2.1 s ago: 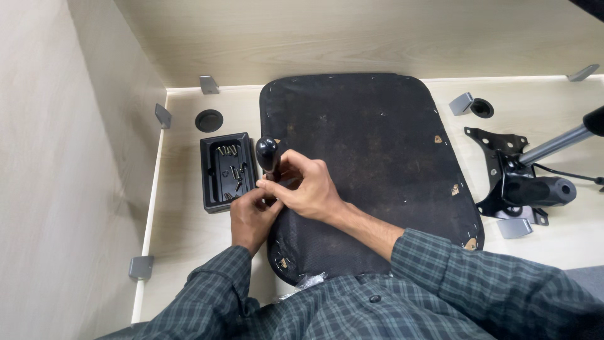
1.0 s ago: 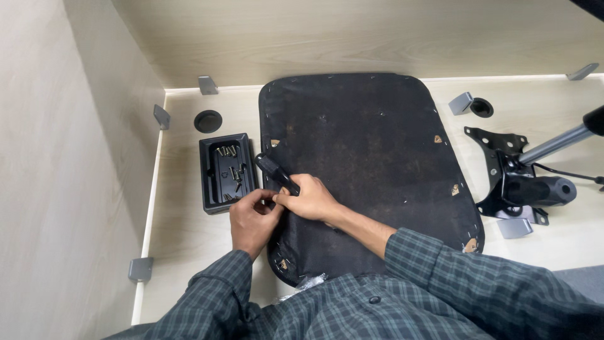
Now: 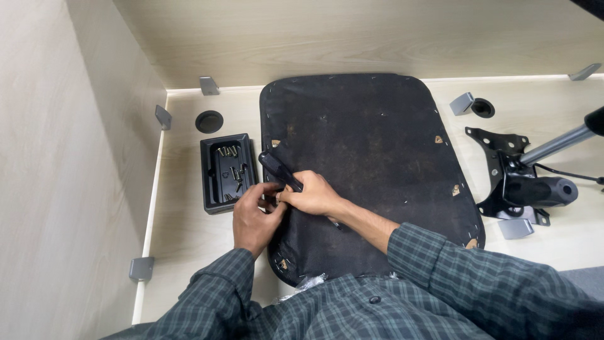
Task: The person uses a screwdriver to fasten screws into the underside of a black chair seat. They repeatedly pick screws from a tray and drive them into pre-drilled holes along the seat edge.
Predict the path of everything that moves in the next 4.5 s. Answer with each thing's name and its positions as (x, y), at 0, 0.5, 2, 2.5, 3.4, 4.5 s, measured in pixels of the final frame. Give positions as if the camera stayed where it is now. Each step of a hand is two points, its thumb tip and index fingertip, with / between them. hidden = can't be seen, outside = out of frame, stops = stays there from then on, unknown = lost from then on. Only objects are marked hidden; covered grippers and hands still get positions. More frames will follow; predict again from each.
black-handled screwdriver: (296, 187) (296, 143) (271, 163) (277, 164) (300, 183) (299, 189)
right hand: (280, 196)/(291, 199) (289, 151)/(287, 152) (271, 175)/(272, 164) (270, 177)/(277, 169) (283, 191)/(293, 190) (289, 182)/(289, 193)

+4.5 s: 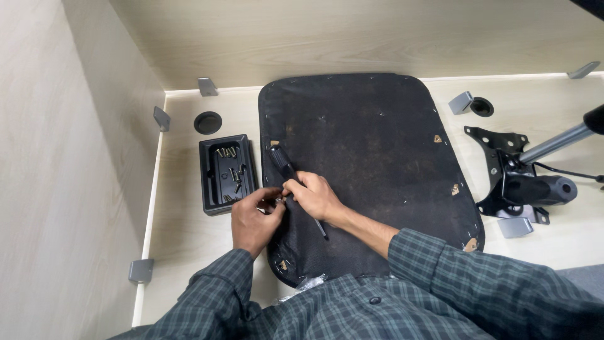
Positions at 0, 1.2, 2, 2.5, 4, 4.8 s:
black-handled screwdriver: (298, 189) (301, 188) (301, 186) (303, 186) (283, 167) (274, 181)
right hand: (288, 182)/(288, 193) (285, 196)/(292, 198) (283, 197)/(290, 199) (283, 185)/(285, 192) (274, 180)/(274, 171) (268, 189)/(273, 190)

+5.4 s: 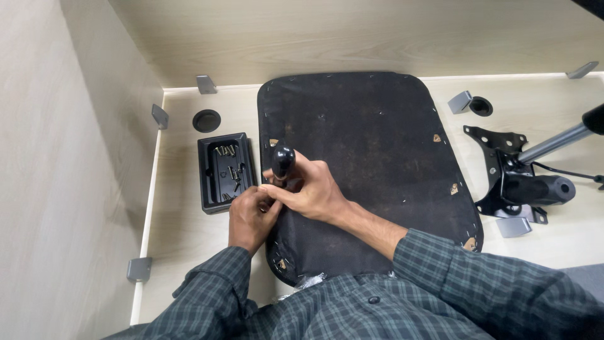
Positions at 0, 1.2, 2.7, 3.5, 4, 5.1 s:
black-handled screwdriver: (280, 172) (269, 168) (268, 178) (266, 173) (303, 143) (306, 181)
right hand: (269, 187)/(271, 168) (265, 183)/(270, 177) (258, 190)/(271, 181) (261, 185)/(264, 175) (284, 137)/(290, 151) (285, 189)/(302, 194)

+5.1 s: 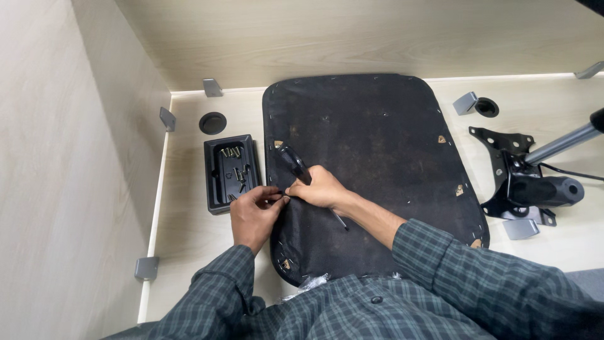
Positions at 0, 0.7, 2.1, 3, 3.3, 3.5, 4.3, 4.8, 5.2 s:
black-handled screwdriver: (310, 182) (307, 185) (308, 185) (298, 154) (293, 163) (294, 163) (284, 169) stops
right hand: (289, 190)/(306, 196) (288, 195)/(305, 197) (289, 194)/(301, 199) (283, 150)/(291, 160) (276, 166)/(288, 170) (278, 166)/(287, 171) (268, 185)/(282, 173) stops

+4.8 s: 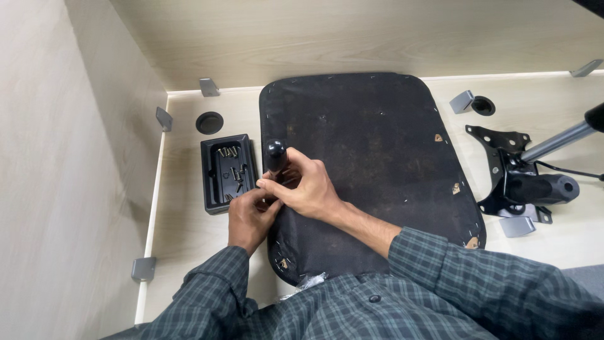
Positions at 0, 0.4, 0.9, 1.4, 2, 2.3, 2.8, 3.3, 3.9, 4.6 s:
black-handled screwdriver: (277, 168) (275, 167) (271, 168) (278, 163) (286, 166) (327, 138) (329, 164) (328, 169) stops
short brass screw: hidden hidden hidden (281, 198) (282, 198) hidden hidden hidden (237, 171) hidden
left hand: (280, 201)/(275, 196) (280, 202)/(276, 195) (281, 202)/(276, 196) (279, 204)/(277, 193) (279, 203)/(277, 193) (238, 179)/(237, 168) (236, 177)/(235, 169) (233, 170)/(234, 163) (228, 173)/(229, 168) (233, 168)/(221, 163)
right hand: (265, 182)/(272, 172) (262, 181)/(275, 174) (265, 183)/(270, 172) (269, 177)/(273, 169) (266, 177)/(279, 168) (314, 123)/(314, 135) (318, 152)/(319, 165) (315, 153)/(317, 168) stops

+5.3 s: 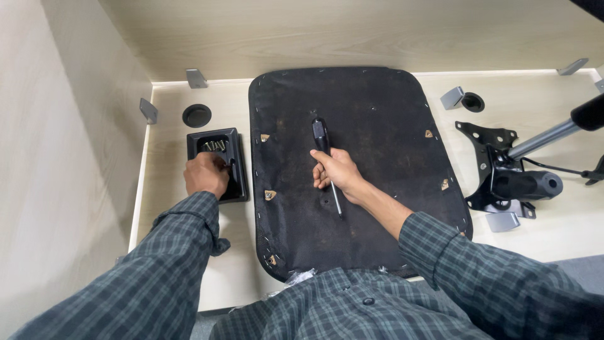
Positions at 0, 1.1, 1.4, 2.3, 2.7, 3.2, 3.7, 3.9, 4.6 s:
black-handled screwdriver: (327, 164) (326, 166) (330, 164) (351, 158) (339, 157) (358, 163) (364, 176) stops
short brass screw: hidden hidden hidden (316, 167) (316, 168) (327, 167) (334, 186) (332, 185) (334, 178)
long metal screw: hidden hidden (240, 136) (307, 166) (309, 164) (312, 171) (327, 196) (329, 196) (322, 181)
left hand: (224, 171)/(221, 163) (226, 164)/(226, 155) (240, 134)/(236, 132) (300, 175)/(301, 153) (307, 173)/(306, 158) (310, 168)/(311, 162) (326, 195)/(326, 189) (326, 197)/(328, 190) (317, 178)/(318, 172)
right hand: (314, 149)/(318, 163) (313, 152)/(315, 165) (317, 150)/(319, 162) (326, 163)/(336, 157) (317, 174)/(322, 167) (332, 161)/(349, 161) (336, 183)/(357, 175) (338, 184)/(358, 175) (339, 176)/(359, 175)

